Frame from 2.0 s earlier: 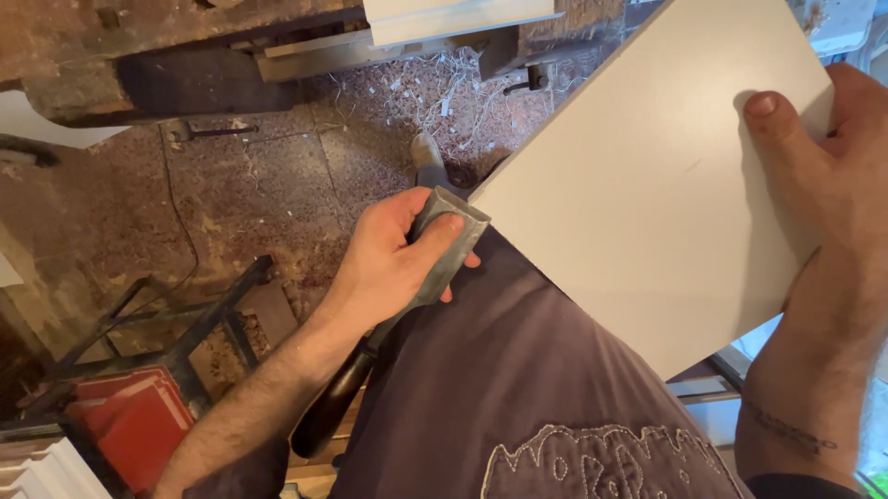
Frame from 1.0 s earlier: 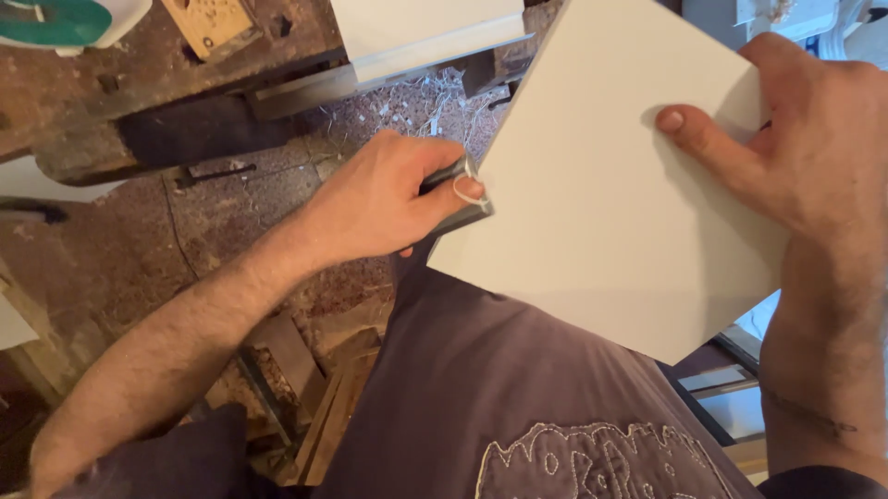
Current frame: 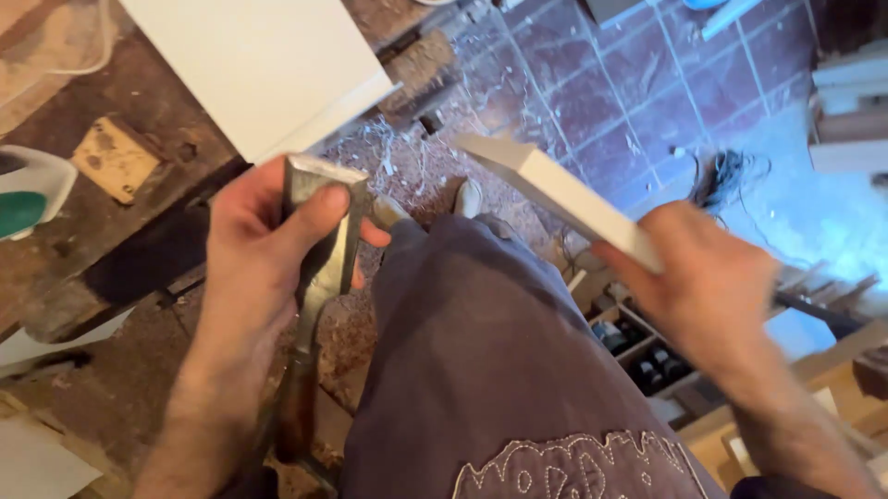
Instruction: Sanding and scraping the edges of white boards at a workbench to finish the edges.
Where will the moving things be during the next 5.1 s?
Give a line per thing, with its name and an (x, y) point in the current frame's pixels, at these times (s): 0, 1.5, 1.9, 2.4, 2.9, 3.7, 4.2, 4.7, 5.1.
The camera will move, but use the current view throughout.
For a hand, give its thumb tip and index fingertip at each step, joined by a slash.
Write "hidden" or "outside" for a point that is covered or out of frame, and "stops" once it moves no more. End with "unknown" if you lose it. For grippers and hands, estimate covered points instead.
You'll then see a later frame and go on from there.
wide chisel with wooden handle: (314, 284) (401, 279) (388, 279) (362, 282) (370, 247) (373, 264) (363, 256) (375, 252) (386, 253)
white board: (555, 197) (493, 213) (485, 212) (473, 216) (468, 221) (470, 218) (462, 218) stops
left hand: (350, 194)/(351, 198) (452, 207)/(458, 217) (436, 207)/(446, 214) (419, 217)/(422, 230) (408, 236)/(404, 252) (399, 231)/(402, 238) (386, 230)/(396, 225) (389, 231)/(399, 239) (407, 241)/(408, 260)
right hand: (601, 246)/(657, 244) (523, 259)/(558, 263) (512, 257)/(547, 260) (500, 264)/(534, 262) (499, 270)/(520, 265) (509, 266)/(534, 264) (497, 267)/(523, 262) (494, 271)/(522, 269) (499, 274)/(522, 274)

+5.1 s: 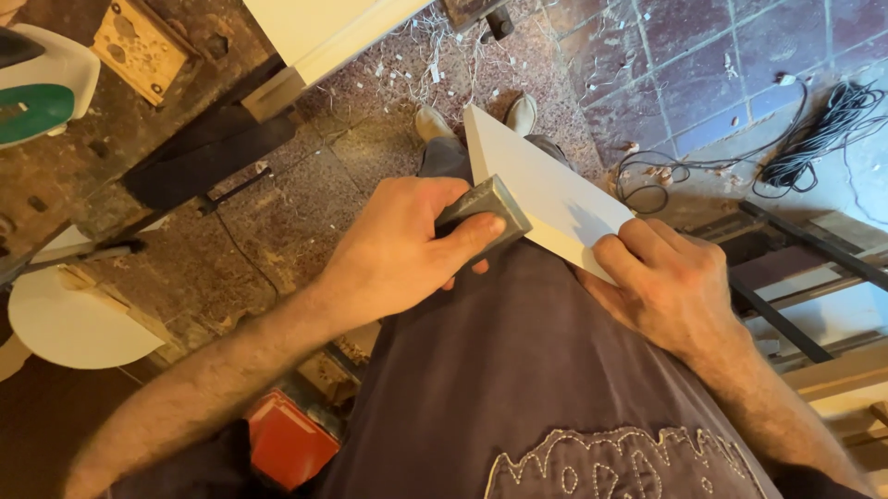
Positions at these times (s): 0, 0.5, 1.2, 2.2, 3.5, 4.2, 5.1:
wide chisel with wooden handle: (465, 233) (458, 273) (402, 288) (404, 292) (410, 307) (405, 361) (325, 336)
white board: (549, 191) (557, 205) (589, 227) (600, 224) (587, 236) (541, 213) (509, 197)
left hand: (494, 222)/(490, 243) (518, 218)/(497, 249) (513, 278)/(446, 281) (523, 299)/(466, 305) (508, 262)/(501, 279) (475, 312)/(510, 259) (357, 261)/(404, 273)
right hand: (585, 256)/(616, 262) (592, 269)/(621, 273) (641, 264)/(631, 267) (642, 264)/(637, 273) (633, 278)/(626, 282) (606, 264)/(605, 241) (565, 246)/(587, 232)

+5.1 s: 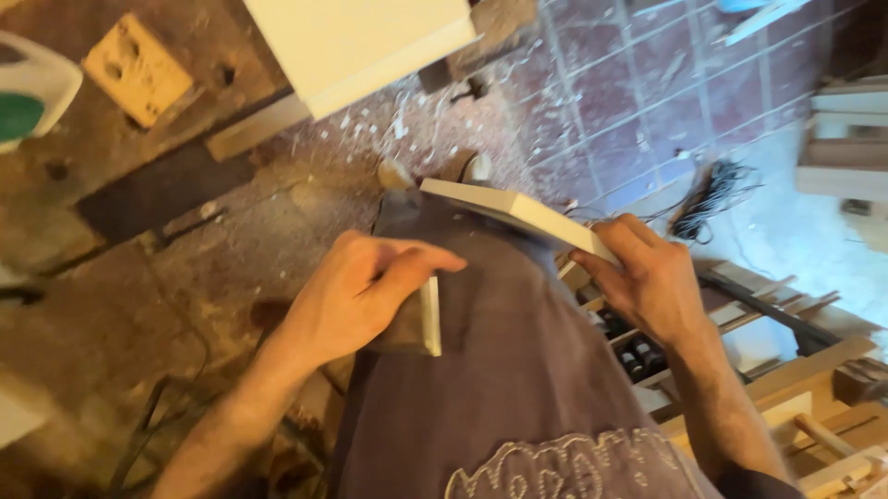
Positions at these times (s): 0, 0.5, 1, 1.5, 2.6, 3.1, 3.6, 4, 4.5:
wide chisel with wooden handle: (388, 330) (365, 280) (447, 282) (479, 264) (325, 383) (275, 367) (418, 314) (527, 279) (799, 156)
white board: (520, 218) outside outside outside outside outside hidden hidden hidden
white board: (361, 42) (361, 42) (361, 42) (361, 42) outside (430, 229) (635, 240) (751, 261) (837, 315)
left hand: (431, 251)/(461, 269) (343, 187)/(408, 240) (384, 206)/(433, 223) (415, 191)/(444, 201) (287, 320)/(299, 335) (291, 313)/(296, 303) (449, 286)/(435, 270) (571, 250)/(547, 261) (869, 85)/(795, 132)
right hand: (581, 255)/(598, 244) outside outside outside outside (550, 60)/(592, 83) (690, 116)/(713, 121) (758, 152)/(775, 156) (806, 238)/(839, 192)

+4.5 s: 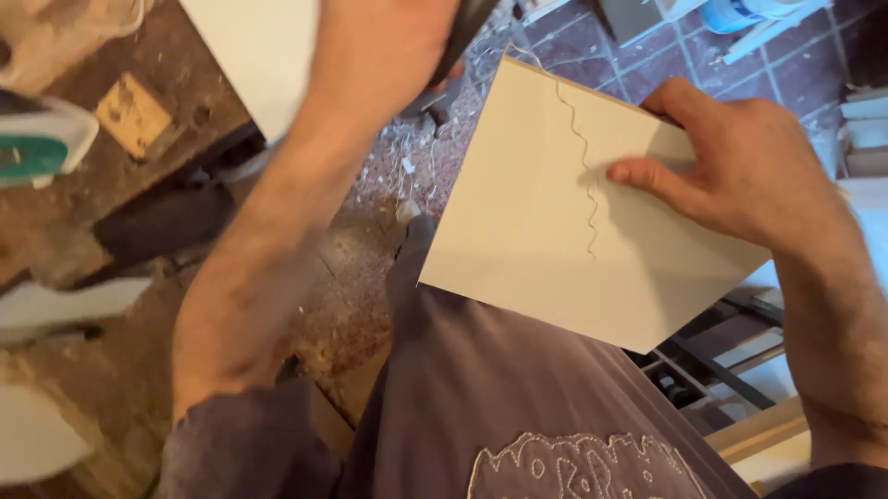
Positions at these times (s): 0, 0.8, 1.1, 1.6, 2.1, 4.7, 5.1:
wide chisel with wooden handle: (458, 42) (343, 269) (328, 260) (305, 263) (332, 258) (324, 247) (259, 239)
white board: (583, 208) (489, 251) (473, 245) (449, 248) (448, 257) (482, 226) (519, 219)
left hand: outside/(435, 17) (387, 219)/(403, 211) (365, 214)/(381, 208) (348, 219)/(351, 231) (373, 244)/(353, 260) (394, 218)/(412, 195) (300, 162)/(308, 185)
right hand: (618, 164)/(656, 121) (502, 309)/(535, 327) (483, 309)/(515, 326) (459, 304)/(487, 311) (457, 303)/(478, 312) (543, 122)/(540, 139) (547, 109)/(592, 154)

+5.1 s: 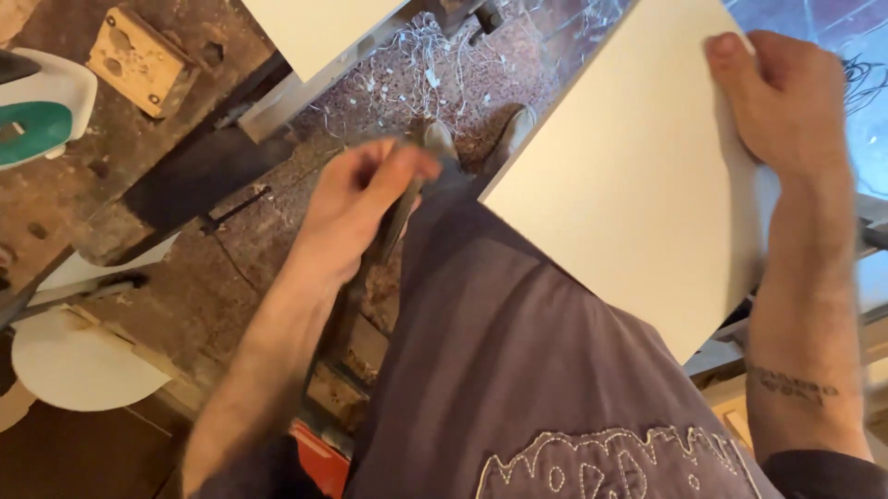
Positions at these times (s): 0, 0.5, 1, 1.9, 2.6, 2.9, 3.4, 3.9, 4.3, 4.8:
wide chisel with wooden handle: (375, 256) (444, 272) (451, 267) (455, 204) outside (484, 151) (521, 284) (512, 270) (507, 276) (474, 286)
white board: (645, 180) (687, 165) (689, 163) (677, 160) (726, 189) (780, 197) (649, 158) (603, 189) (599, 204) (593, 236)
left hand: (411, 154)/(419, 179) (484, 191)/(484, 201) (491, 189)/(495, 193) (484, 181)/(469, 189) outside unknown
right hand: (718, 37)/(770, 97) (800, 19)/(848, 88) (807, 15)/(882, 90) (736, 17)/(814, 51) (711, 66)/(815, 31) (867, 195)/outside (668, 227)/(710, 199) (628, 258)/(654, 230) (614, 268)/(638, 239) (605, 292)/(611, 263)

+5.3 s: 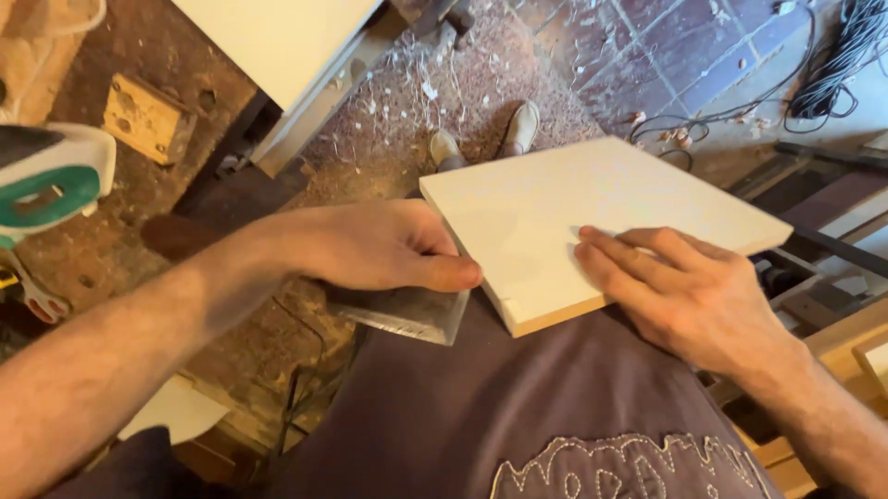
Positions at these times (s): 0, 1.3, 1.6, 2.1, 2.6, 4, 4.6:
wide chisel with wooden handle: (361, 305) (385, 282) (404, 293) (283, 266) (286, 216) (385, 279) (406, 330)
white board: (583, 222) (593, 201) (591, 188) outside outside outside outside
white board: (277, 42) (277, 42) (277, 42) (277, 42) (277, 42) outside (111, 48)
left hand: (477, 280)/(427, 304) (530, 252)/(454, 277) (483, 215)/(517, 247) (287, 176)/(399, 207) (231, 110)/(343, 119) (293, 216)/(352, 231) (337, 278)/(373, 271)
right hand: (617, 271)/(581, 244) (625, 247)/(587, 226) (626, 232)/(594, 207) outside outside outside (320, 38)/(239, 81)

